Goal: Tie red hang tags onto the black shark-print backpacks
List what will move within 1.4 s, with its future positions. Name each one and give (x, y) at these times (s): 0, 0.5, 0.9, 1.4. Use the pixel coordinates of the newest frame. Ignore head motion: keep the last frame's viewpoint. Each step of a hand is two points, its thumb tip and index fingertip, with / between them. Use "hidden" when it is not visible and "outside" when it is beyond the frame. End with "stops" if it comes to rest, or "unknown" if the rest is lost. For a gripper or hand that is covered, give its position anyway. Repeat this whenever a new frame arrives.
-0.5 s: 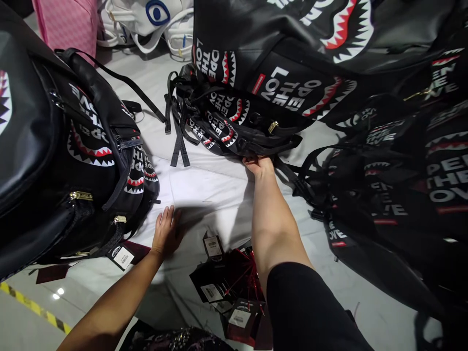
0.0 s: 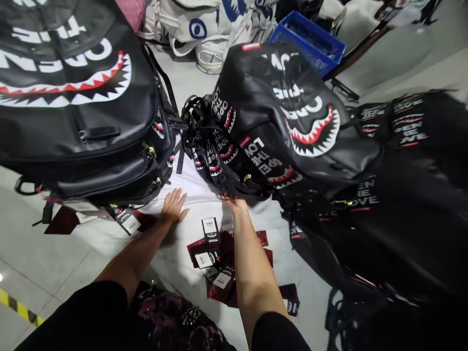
stack of black shark-print backpacks: (272, 127) (263, 154) (265, 148) (265, 148)
bundle of red hang tags: (225, 265) (225, 265) (231, 259) (233, 257)
red hang tag with white label: (290, 299) (290, 299) (290, 299) (273, 289)
left hand: (188, 210)/(186, 195) (194, 228)/(197, 220) (222, 242)/(225, 241) (243, 244)/(238, 241)
right hand: (230, 186)/(233, 194) (219, 223)/(222, 224) (249, 258)/(248, 256) (299, 318)/(293, 310)

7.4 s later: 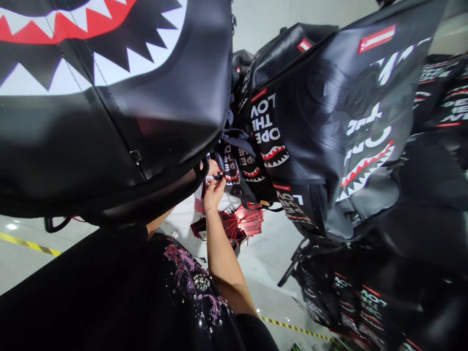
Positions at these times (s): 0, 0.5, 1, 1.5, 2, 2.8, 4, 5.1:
red hang tag with white label: (200, 201) (198, 200) (200, 193) (202, 187) (194, 185) hidden (191, 194) (190, 192)

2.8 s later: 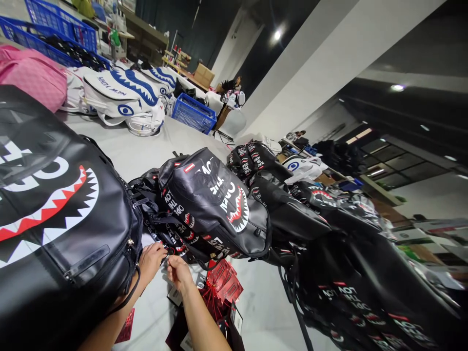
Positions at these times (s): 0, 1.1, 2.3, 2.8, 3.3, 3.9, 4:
red hang tag with white label: hidden (148, 291) (147, 291) (137, 281) stops

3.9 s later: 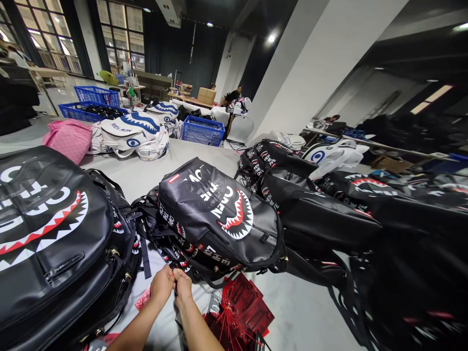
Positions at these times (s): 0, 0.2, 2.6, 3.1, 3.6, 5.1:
bundle of red hang tags: (238, 315) (238, 315) (238, 315) (238, 315) (235, 344) outside
red hang tag with white label: (143, 298) (143, 297) (141, 294) (169, 293) (145, 311) (145, 311)
left hand: (172, 274)/(172, 277) (172, 275)/(173, 279) (171, 273)/(171, 278) (168, 276)/(167, 266) (221, 326)/(216, 321) (173, 292)/(177, 285)

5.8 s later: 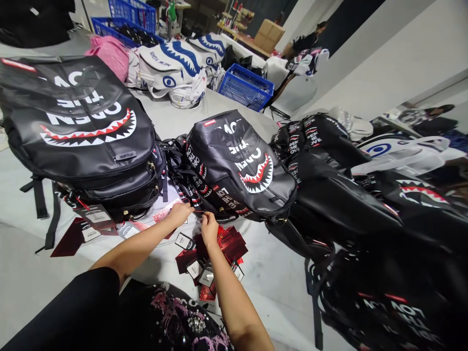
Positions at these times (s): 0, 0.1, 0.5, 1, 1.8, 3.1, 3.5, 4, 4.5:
red hang tag with white label: (174, 232) (175, 231) (180, 229) (194, 228) (195, 221) (188, 228) (191, 232) (196, 233) (200, 231)
left hand: (188, 212)/(192, 213) (189, 212)/(193, 214) (200, 216)/(199, 218) (196, 217)/(194, 209) (202, 208)/(202, 208) (198, 219)/(198, 220) stops
right hand: (206, 216)/(203, 214) (205, 215)/(202, 215) (218, 213)/(216, 216) (217, 210)/(216, 212) (206, 214)/(205, 217) stops

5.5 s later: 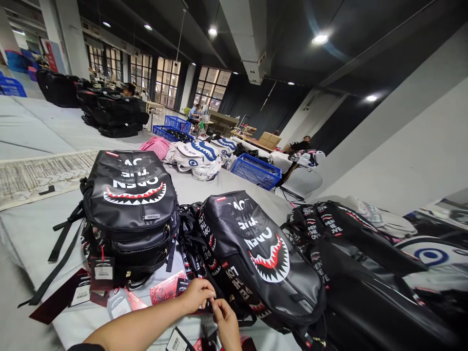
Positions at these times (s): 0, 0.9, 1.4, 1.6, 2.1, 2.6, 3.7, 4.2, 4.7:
red hang tag with white label: (208, 325) (205, 331) (204, 330) (204, 330) stops
left hand: (212, 294)/(214, 299) (205, 304)/(205, 308) (204, 311)/(203, 310) (203, 311)/(202, 310) (202, 310)/(203, 312) (203, 313)/(204, 307) stops
right hand: (213, 301)/(212, 311) (211, 305)/(210, 312) (209, 307)/(207, 315) (209, 307)/(208, 314) (209, 306)/(209, 305) (208, 305)/(210, 305) (208, 307)/(209, 309) (210, 310)/(210, 311) (208, 311)/(210, 311)

